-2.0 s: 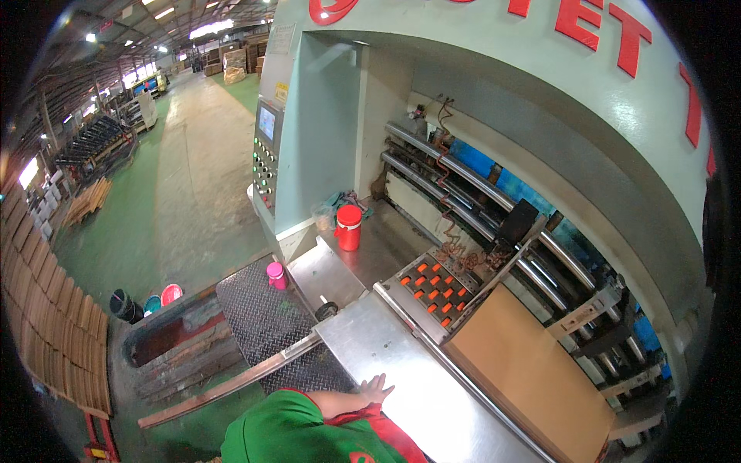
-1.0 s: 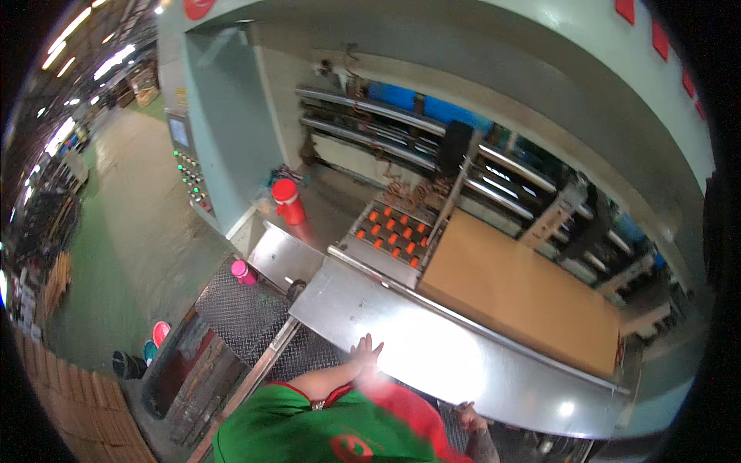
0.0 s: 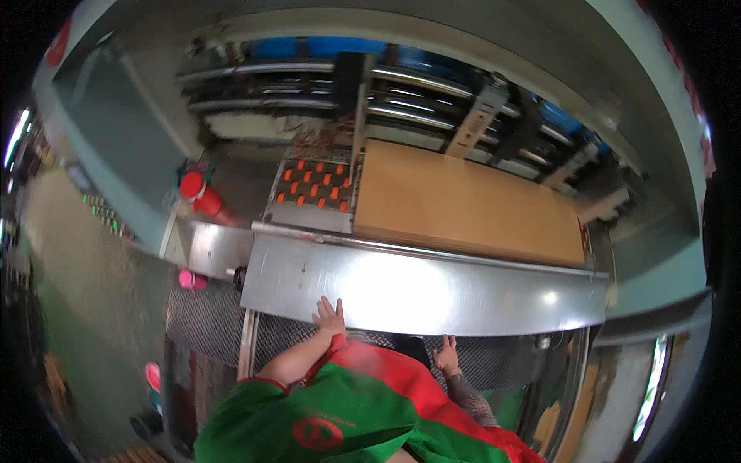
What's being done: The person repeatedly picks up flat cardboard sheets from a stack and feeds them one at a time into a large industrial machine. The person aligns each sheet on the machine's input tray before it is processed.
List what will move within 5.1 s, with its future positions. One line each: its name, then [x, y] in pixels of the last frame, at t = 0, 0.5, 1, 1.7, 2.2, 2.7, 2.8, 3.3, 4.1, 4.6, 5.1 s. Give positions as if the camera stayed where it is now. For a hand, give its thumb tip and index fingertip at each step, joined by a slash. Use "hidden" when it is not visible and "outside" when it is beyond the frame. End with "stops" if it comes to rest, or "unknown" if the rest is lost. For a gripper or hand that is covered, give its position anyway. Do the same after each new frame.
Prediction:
left hand: [348, 334]/[336, 299] [338, 334]/[326, 296] [342, 340]/[339, 324] [408, 364]/[419, 349] outside outside outside outside outside outside [494, 458]/[489, 453]
right hand: [433, 351]/[445, 336] [407, 405]/[407, 404] [359, 421]/[357, 420] [282, 430]/[279, 428] outside unknown

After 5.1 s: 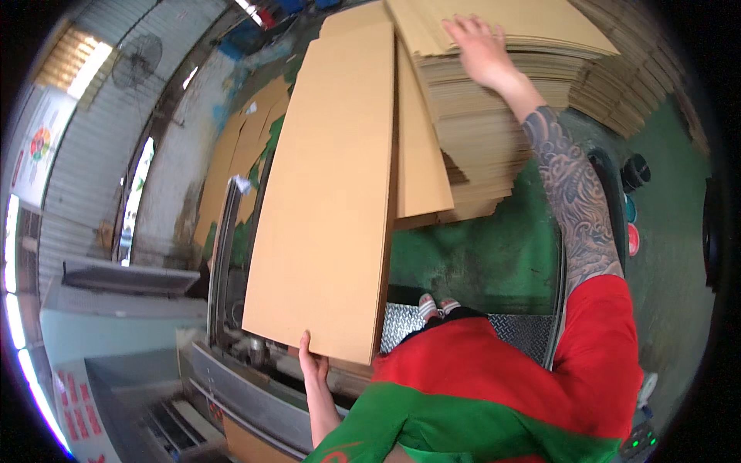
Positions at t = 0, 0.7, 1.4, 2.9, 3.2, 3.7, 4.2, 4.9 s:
bundle of flat brown cardboard sheets: [328, 191] [331, 238] [322, 258] [399, 462] outside outside outside outside
left hand: [305, 334]/[310, 327] [290, 401]/[305, 390] [292, 418]/[297, 403] outside outside outside outside outside
right hand: [475, 51]/[447, 21] [403, 187]/[416, 189] [399, 177]/[397, 182] [291, 407]/[294, 411] [309, 445]/[316, 446] [279, 419]/[286, 417] outside outside

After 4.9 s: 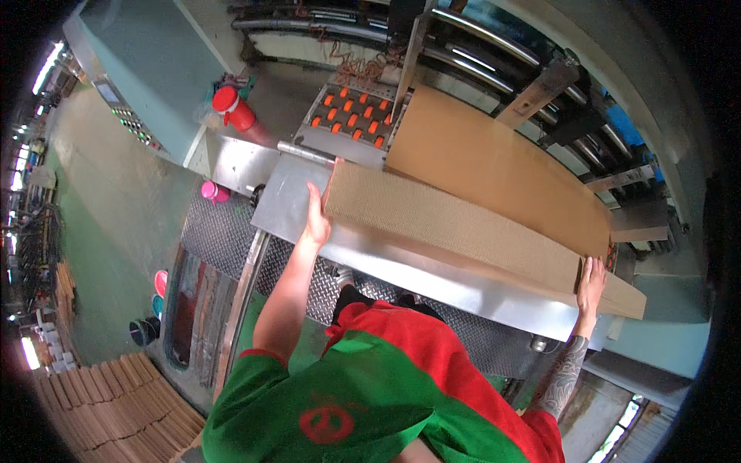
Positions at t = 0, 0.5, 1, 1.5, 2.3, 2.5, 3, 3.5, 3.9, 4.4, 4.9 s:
bundle of flat brown cardboard sheets: [475, 235] [479, 243] [475, 248] [476, 239] [517, 251] [521, 251] [532, 257] [522, 265] [497, 246] [478, 264] [478, 264]
left hand: [306, 185]/[338, 167] [302, 192]/[330, 167] [290, 176]/[318, 151] [291, 170]/[322, 142] [436, 137]/[424, 119] [428, 145]/[415, 133] [403, 158]/[388, 147] [428, 186]/[419, 167] [457, 174]/[454, 157] [464, 201]/[458, 186] [466, 200]/[459, 182]
right hand: [588, 262]/[592, 253] [587, 264]/[589, 253] [586, 267]/[588, 257] [589, 261]/[590, 252] [578, 240]/[578, 245] [568, 226]/[572, 229] [541, 211]/[541, 207] [547, 218]/[550, 209] [484, 206]/[485, 194] [470, 197]/[468, 183] [473, 199]/[473, 186]

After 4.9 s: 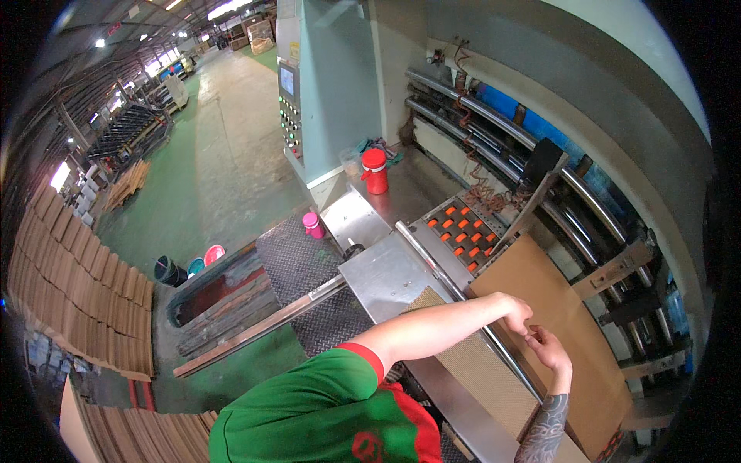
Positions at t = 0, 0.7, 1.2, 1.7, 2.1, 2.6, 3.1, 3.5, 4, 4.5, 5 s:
bundle of flat brown cardboard sheets: [480, 373] [480, 373] [480, 373] [480, 373] [480, 373] [480, 373] [480, 373] [480, 373] [480, 373] [503, 380] [508, 385]
left hand: [520, 338]/[521, 323] [523, 327]/[522, 313] [526, 328]/[526, 317] [524, 327]/[522, 316] [525, 328]/[524, 316] [523, 328]/[521, 316] [524, 329]/[522, 316] [523, 330]/[521, 316] [503, 211]/[526, 224] [418, 258]/[448, 259] [403, 249]/[432, 240]
right hand: [526, 339]/[531, 330] [525, 328]/[528, 321] [523, 328]/[526, 322] [523, 329]/[526, 324] [525, 330]/[526, 324] [524, 330]/[525, 323] [526, 331]/[528, 323] [526, 332]/[528, 324] [532, 324]/[534, 316] [537, 332]/[551, 316] [477, 380]/[518, 338]

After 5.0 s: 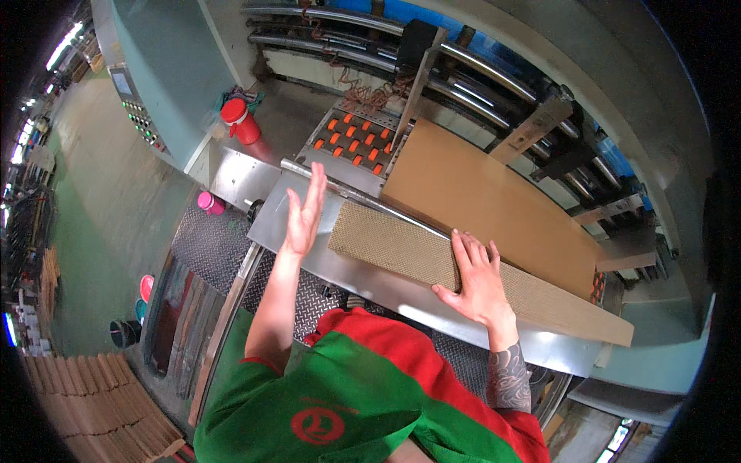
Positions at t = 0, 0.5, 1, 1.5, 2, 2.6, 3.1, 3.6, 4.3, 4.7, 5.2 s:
bundle of flat brown cardboard sheets: [469, 272] [476, 270] [466, 262] [476, 259] [474, 258] [471, 260] [472, 260] [476, 258] [478, 262] [467, 269] [467, 285]
left hand: [291, 195]/[319, 168] [299, 197]/[330, 170] [315, 197]/[347, 172] unknown
right hand: [436, 291]/[459, 234] [433, 292]/[458, 236] [434, 281]/[461, 231] [437, 278]/[463, 226] [439, 277]/[464, 224] [439, 277]/[464, 224] [440, 279]/[464, 226] [440, 279]/[465, 227] [439, 283]/[465, 231] stops

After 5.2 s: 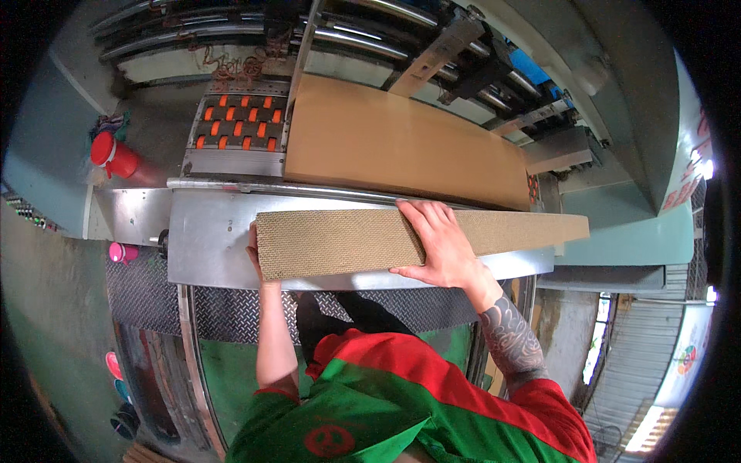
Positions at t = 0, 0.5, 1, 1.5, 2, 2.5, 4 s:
bundle of flat brown cardboard sheets: [411, 236] [433, 250] [435, 236] [480, 216] [482, 214] [446, 204] [432, 163]
left hand: [242, 245]/[255, 220] [262, 247]/[270, 234] [285, 270]/[274, 234] [284, 239]/[251, 181] [225, 257]/[195, 189] [198, 214]/[197, 191] [275, 194]/[274, 203]
right hand: [396, 270]/[403, 201] [453, 291]/[462, 218] [610, 316]/[641, 264] [502, 248]/[488, 235] [501, 249]/[492, 228] [492, 257]/[474, 248] [501, 210]/[484, 214]

